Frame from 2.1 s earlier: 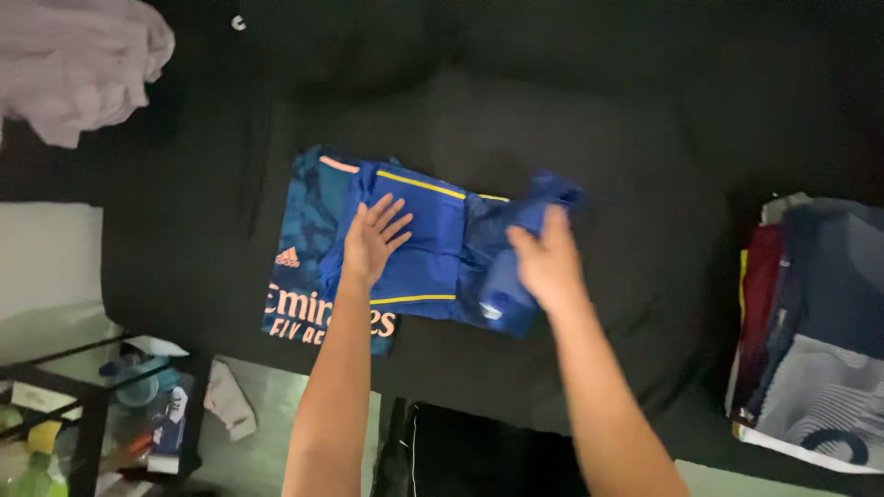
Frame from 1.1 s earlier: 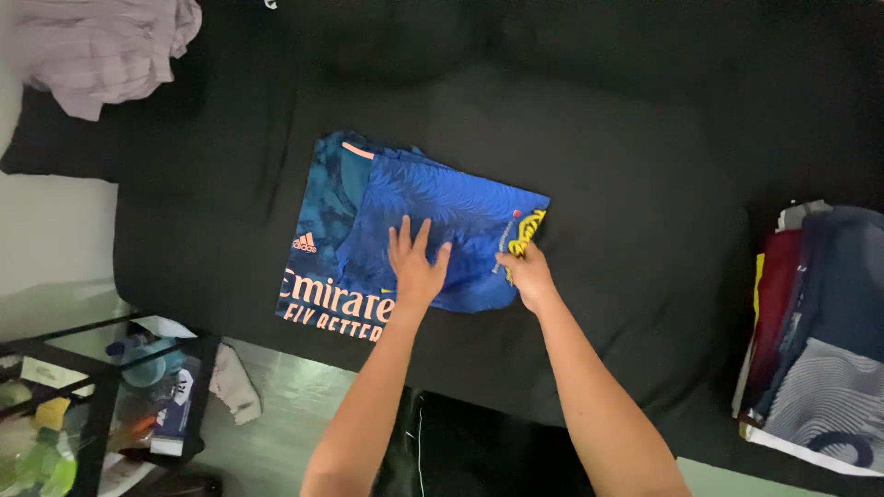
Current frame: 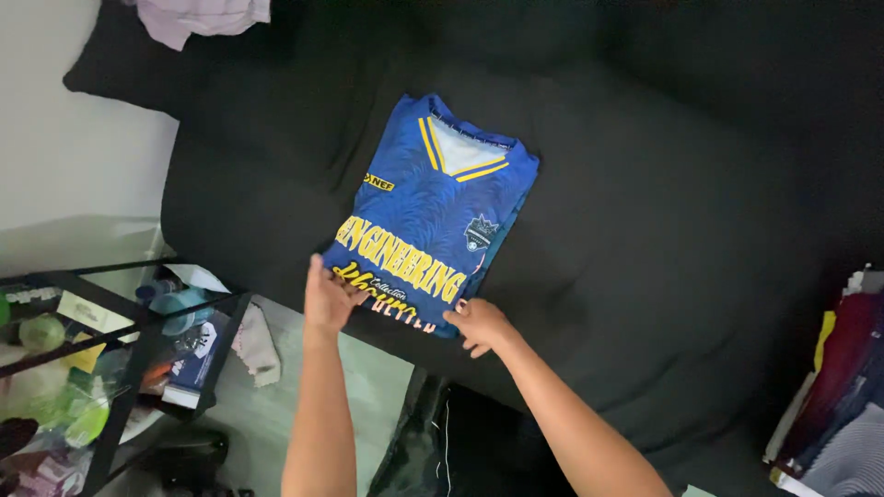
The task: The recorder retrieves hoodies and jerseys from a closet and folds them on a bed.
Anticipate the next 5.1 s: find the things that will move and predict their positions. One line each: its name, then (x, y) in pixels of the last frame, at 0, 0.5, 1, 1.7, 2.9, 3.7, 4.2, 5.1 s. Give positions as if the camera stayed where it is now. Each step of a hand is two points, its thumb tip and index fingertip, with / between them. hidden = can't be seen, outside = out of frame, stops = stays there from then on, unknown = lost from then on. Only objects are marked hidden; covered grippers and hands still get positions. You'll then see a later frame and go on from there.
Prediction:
navy T-shirt with gray graphic: (859, 400) (859, 400) (859, 400) (859, 400) (873, 357) (600, 287) (613, 291) (654, 278)
left hand: (306, 259)/(349, 252) (338, 259)/(335, 259) (343, 274)/(329, 272) (843, 400)/(842, 395) outside (572, 345)/(563, 333) (594, 329)/(588, 310) (760, 238)/(754, 220)
right hand: (443, 312)/(454, 309) (445, 314)/(446, 319) (443, 338)/(447, 340) outside outside (669, 370)/(664, 373) (760, 267)/(784, 239) outside

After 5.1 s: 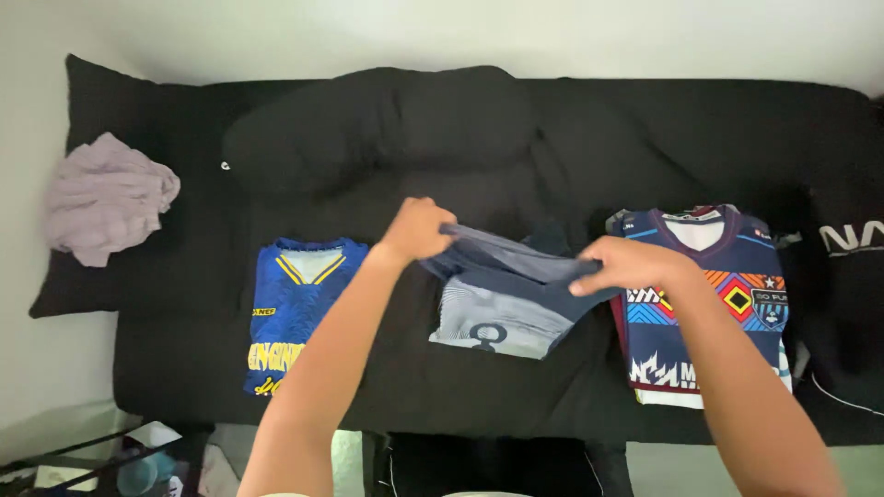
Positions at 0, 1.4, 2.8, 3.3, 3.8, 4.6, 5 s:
navy T-shirt with gray graphic: (508, 290) (442, 251) (450, 272) (426, 144) (433, 239) (444, 267) (445, 260)
left hand: (455, 238)/(451, 230) (391, 350)/(386, 356) (320, 340)/(332, 320) (178, 146)/(198, 119) (266, 357)/(276, 349) (307, 278)/(306, 282) (305, 311)/(295, 312)
right hand: (574, 289)/(577, 282) (449, 283)/(445, 282) (562, 301)/(569, 308) (654, 118)/(647, 112) (618, 296)/(615, 290) (570, 269)/(577, 261) (579, 303)/(592, 298)

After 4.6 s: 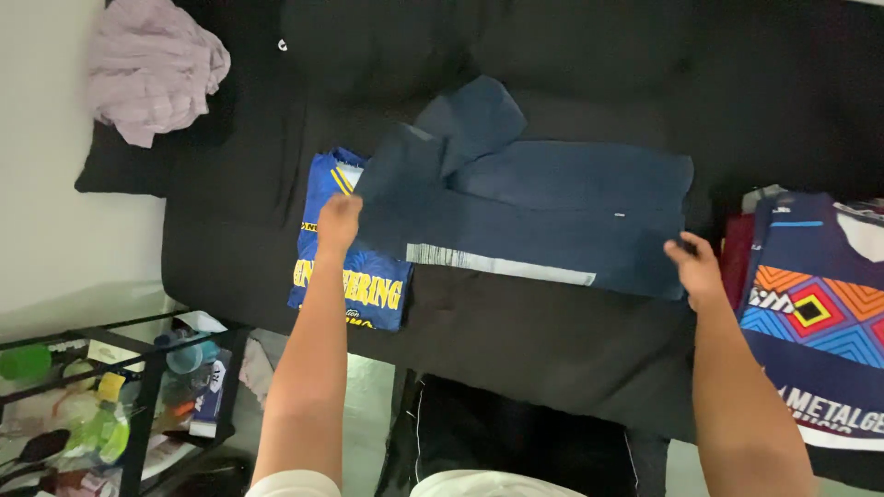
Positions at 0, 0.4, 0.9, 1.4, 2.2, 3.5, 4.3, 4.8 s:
navy T-shirt with gray graphic: (518, 214) (516, 204) (503, 160) (504, 126) (510, 230) (511, 209) (507, 214) (502, 214)
left hand: (358, 198)/(356, 201) (349, 233)/(337, 231) (258, 133)/(254, 127) (232, 138)/(223, 132) (327, 267)/(319, 261) (373, 210)/(374, 204) (374, 214)/(357, 189) (388, 199)/(374, 181)
right hand: (669, 244)/(678, 236) (662, 284)/(677, 280) (758, 176)/(788, 158) (769, 183)/(794, 169) (670, 322)/(676, 325) (445, 226)/(444, 217) (423, 247)/(434, 249) (536, 200)/(538, 195)

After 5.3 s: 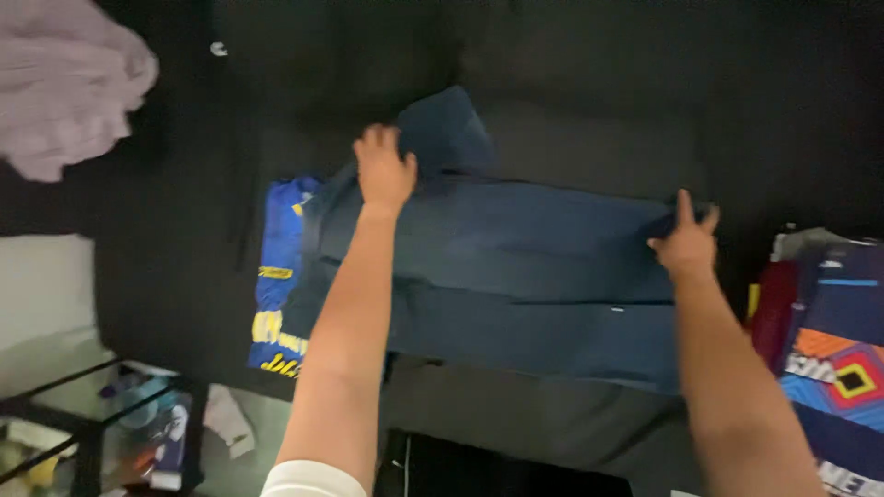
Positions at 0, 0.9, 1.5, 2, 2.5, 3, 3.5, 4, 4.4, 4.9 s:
navy T-shirt with gray graphic: (490, 269) (503, 252) (497, 304) (497, 306) (490, 298) (484, 306) (487, 299) (446, 310) (357, 274) (368, 276)
left hand: (412, 158)/(396, 130) (350, 96)/(353, 105) (295, 259)/(291, 262) (326, 276)/(322, 273) (339, 251)/(336, 255) (342, 242)/(322, 224) (401, 263)/(384, 233) (314, 246)/(335, 230) (267, 240)/(311, 228) (285, 280)/(280, 254)
right hand: (650, 247)/(689, 191) (648, 227)/(691, 191) (675, 303)/(685, 292) (453, 283)/(460, 262) (411, 259)/(421, 256) (460, 259)/(469, 255) (664, 312)/(692, 319) (582, 281)/(597, 263) (342, 302)/(348, 280) (452, 293)/(472, 286)

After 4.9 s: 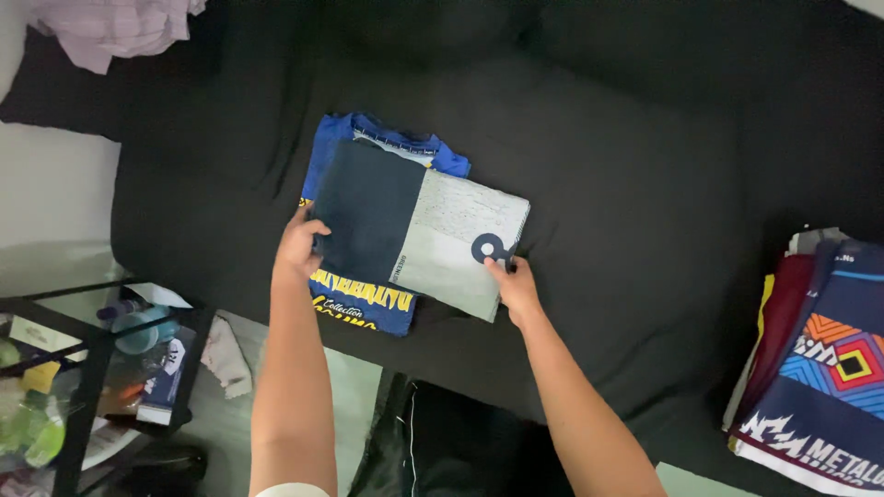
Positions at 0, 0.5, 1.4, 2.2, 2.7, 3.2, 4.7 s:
navy T-shirt with gray graphic: (418, 228) (370, 180) (356, 208) (355, 225) (369, 252) stops
colorful Metalgear Music jersey: (831, 362) (831, 362) (831, 362) (831, 362) (831, 362) (831, 362) outside
left hand: (325, 226)/(320, 200) (314, 179)/(346, 175) (247, 252)/(250, 249) (275, 274)/(265, 270) (366, 291)/(339, 264) (666, 383)/(664, 374) outside
right hand: (487, 260)/(503, 257) (364, 216)/(367, 178) (378, 292)/(389, 294) (379, 315)/(392, 321) (493, 326)/(488, 326) (843, 443)/(831, 429) outside

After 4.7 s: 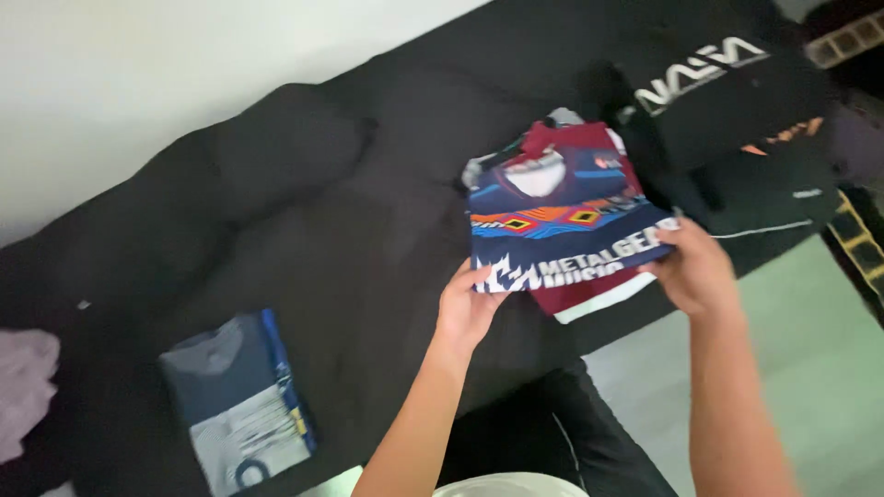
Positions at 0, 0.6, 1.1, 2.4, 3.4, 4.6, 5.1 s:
colorful Metalgear Music jersey: (566, 224) (368, 279) (362, 335) (343, 352) (343, 352) (346, 356) (158, 364)
left hand: (484, 270)/(493, 251) (249, 326)/(258, 311) (352, 422)/(352, 421) (392, 395)/(379, 394) (531, 304)/(525, 304) (352, 416)/(340, 423) (113, 384)/(121, 382)
right hand: (661, 231)/(651, 223) (406, 246)/(403, 247) (433, 372)/(440, 371) (481, 352)/(483, 351) (612, 255)/(621, 252) (417, 375)/(425, 378) (218, 303)/(220, 301)

